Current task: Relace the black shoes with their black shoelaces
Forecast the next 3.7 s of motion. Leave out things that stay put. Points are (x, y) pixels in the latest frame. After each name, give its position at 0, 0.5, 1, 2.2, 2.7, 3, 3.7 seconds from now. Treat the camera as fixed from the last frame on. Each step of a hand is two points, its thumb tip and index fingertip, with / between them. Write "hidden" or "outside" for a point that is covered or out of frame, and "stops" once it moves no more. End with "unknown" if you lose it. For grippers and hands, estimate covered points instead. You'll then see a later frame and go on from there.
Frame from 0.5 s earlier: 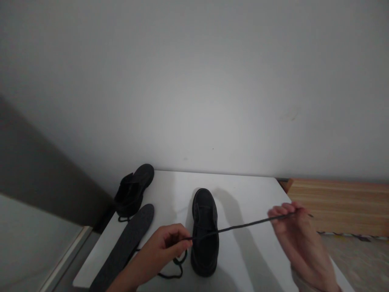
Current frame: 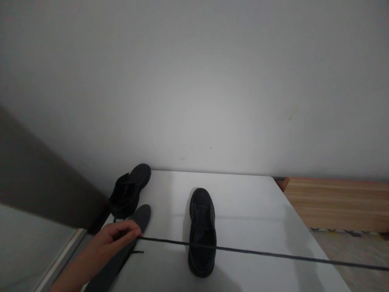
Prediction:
black shoelace: (243, 251) (270, 253) (296, 256) (219, 209) (239, 216) stops
left hand: (142, 231)/(139, 241) (186, 228)/(186, 235) (206, 211)/(213, 208) (169, 197)/(169, 199) (189, 200)/(190, 202) (197, 206)/(196, 200) (187, 212)/(193, 208)

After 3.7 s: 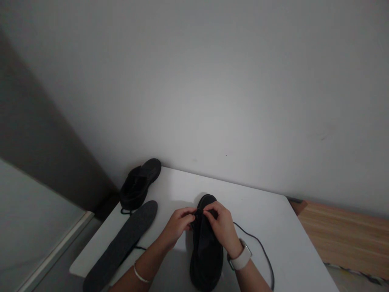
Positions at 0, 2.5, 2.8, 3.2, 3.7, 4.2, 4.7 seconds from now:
black shoelace: (253, 237) (212, 219) (212, 219) (217, 229) (227, 251) (237, 257) (261, 242)
left hand: (196, 218)/(202, 215) (128, 195)/(126, 187) (129, 197)/(125, 187) (114, 190)/(103, 188) (116, 171)/(101, 172) (182, 152)/(183, 150) (268, 169)/(276, 162)

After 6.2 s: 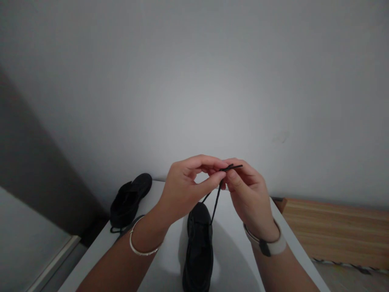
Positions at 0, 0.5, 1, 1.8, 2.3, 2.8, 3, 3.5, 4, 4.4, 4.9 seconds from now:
black shoelace: (213, 213) (209, 202) (201, 216) (200, 220) stops
left hand: (225, 174)/(230, 168) (210, 165)/(205, 164) (146, 188)/(145, 186) (160, 209)/(160, 209) (183, 221)/(185, 225) (187, 224)/(188, 227) stops
right hand: (229, 169)/(226, 162) (249, 163)/(246, 168) (273, 206)/(272, 207) (238, 226)/(237, 228) (217, 227)/(216, 232) (216, 227)/(214, 231) (215, 227)/(214, 231) (214, 228)/(212, 232) (221, 223)/(218, 224) (217, 227)/(214, 230) (215, 228)/(212, 231)

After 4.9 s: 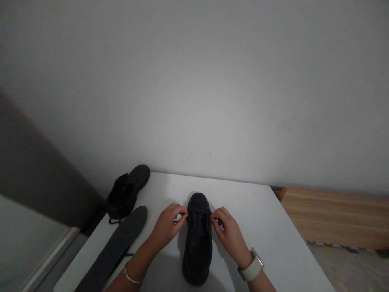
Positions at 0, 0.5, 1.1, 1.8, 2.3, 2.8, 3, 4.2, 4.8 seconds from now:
black shoelace: (200, 213) (200, 212) (201, 212) (201, 213) (201, 213) (201, 214) (201, 215) (200, 217) (200, 221)
left hand: (186, 215)/(187, 218) (186, 214)/(188, 217) (188, 214)/(191, 217) (194, 224)/(199, 216) (188, 221)/(197, 217) (189, 216)/(197, 216) (193, 216)/(200, 218) (191, 212)/(194, 215) (190, 236)/(187, 241)
right hand: (214, 218)/(211, 221) (214, 218)/(209, 222) (214, 220)/(208, 221) (210, 230)/(201, 219) (211, 223)/(201, 219) (210, 219)/(200, 217) (205, 219)/(198, 221) (210, 221)/(208, 221) (209, 242)/(212, 240)

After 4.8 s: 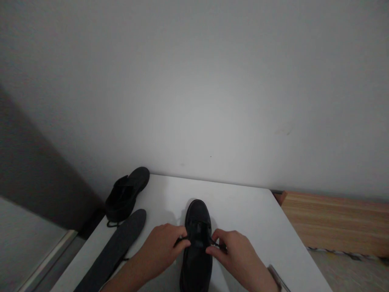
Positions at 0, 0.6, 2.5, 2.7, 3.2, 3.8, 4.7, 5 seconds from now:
black leather shoe: (197, 245) (197, 245) (198, 245) (194, 245) (192, 239) (191, 256) (192, 249) (192, 249)
black shoelace: (199, 225) (200, 226) (198, 227) (196, 226) (201, 236) (214, 226) (200, 229) (200, 229)
left hand: (189, 240)/(186, 246) (200, 254)/(200, 262) (193, 215)/(190, 231) (193, 209)/(191, 223) (199, 229)/(199, 244) (212, 226)/(211, 240) (180, 220)/(180, 222) (184, 234)/(186, 247)
right hand: (208, 247)/(211, 245) (209, 251)/(206, 259) (201, 251)/(200, 257) (202, 241)/(202, 248) (203, 246)/(203, 253) (216, 210)/(210, 222) (222, 239)/(217, 251) (205, 249)/(210, 254)

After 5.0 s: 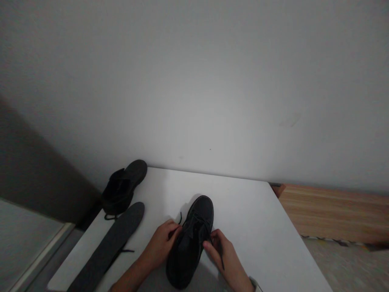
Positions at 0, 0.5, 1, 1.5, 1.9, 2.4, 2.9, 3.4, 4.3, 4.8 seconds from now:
left hand: (183, 227)/(184, 239) (185, 244)/(191, 249) (163, 219)/(161, 206) (142, 204)/(143, 202) (164, 213)/(164, 212) (182, 225)/(187, 228) (184, 226)/(189, 227) (185, 225)/(189, 228) (193, 238)/(197, 224) (187, 233)/(198, 230)
right hand: (204, 241)/(209, 245) (205, 237)/(213, 237) (236, 230)/(234, 230) (253, 224)/(254, 219) (235, 225)/(231, 224) (218, 231)/(217, 232) (214, 230)/(214, 232) (217, 233)/(215, 234) (213, 231)/(205, 229) (206, 241)/(200, 226)

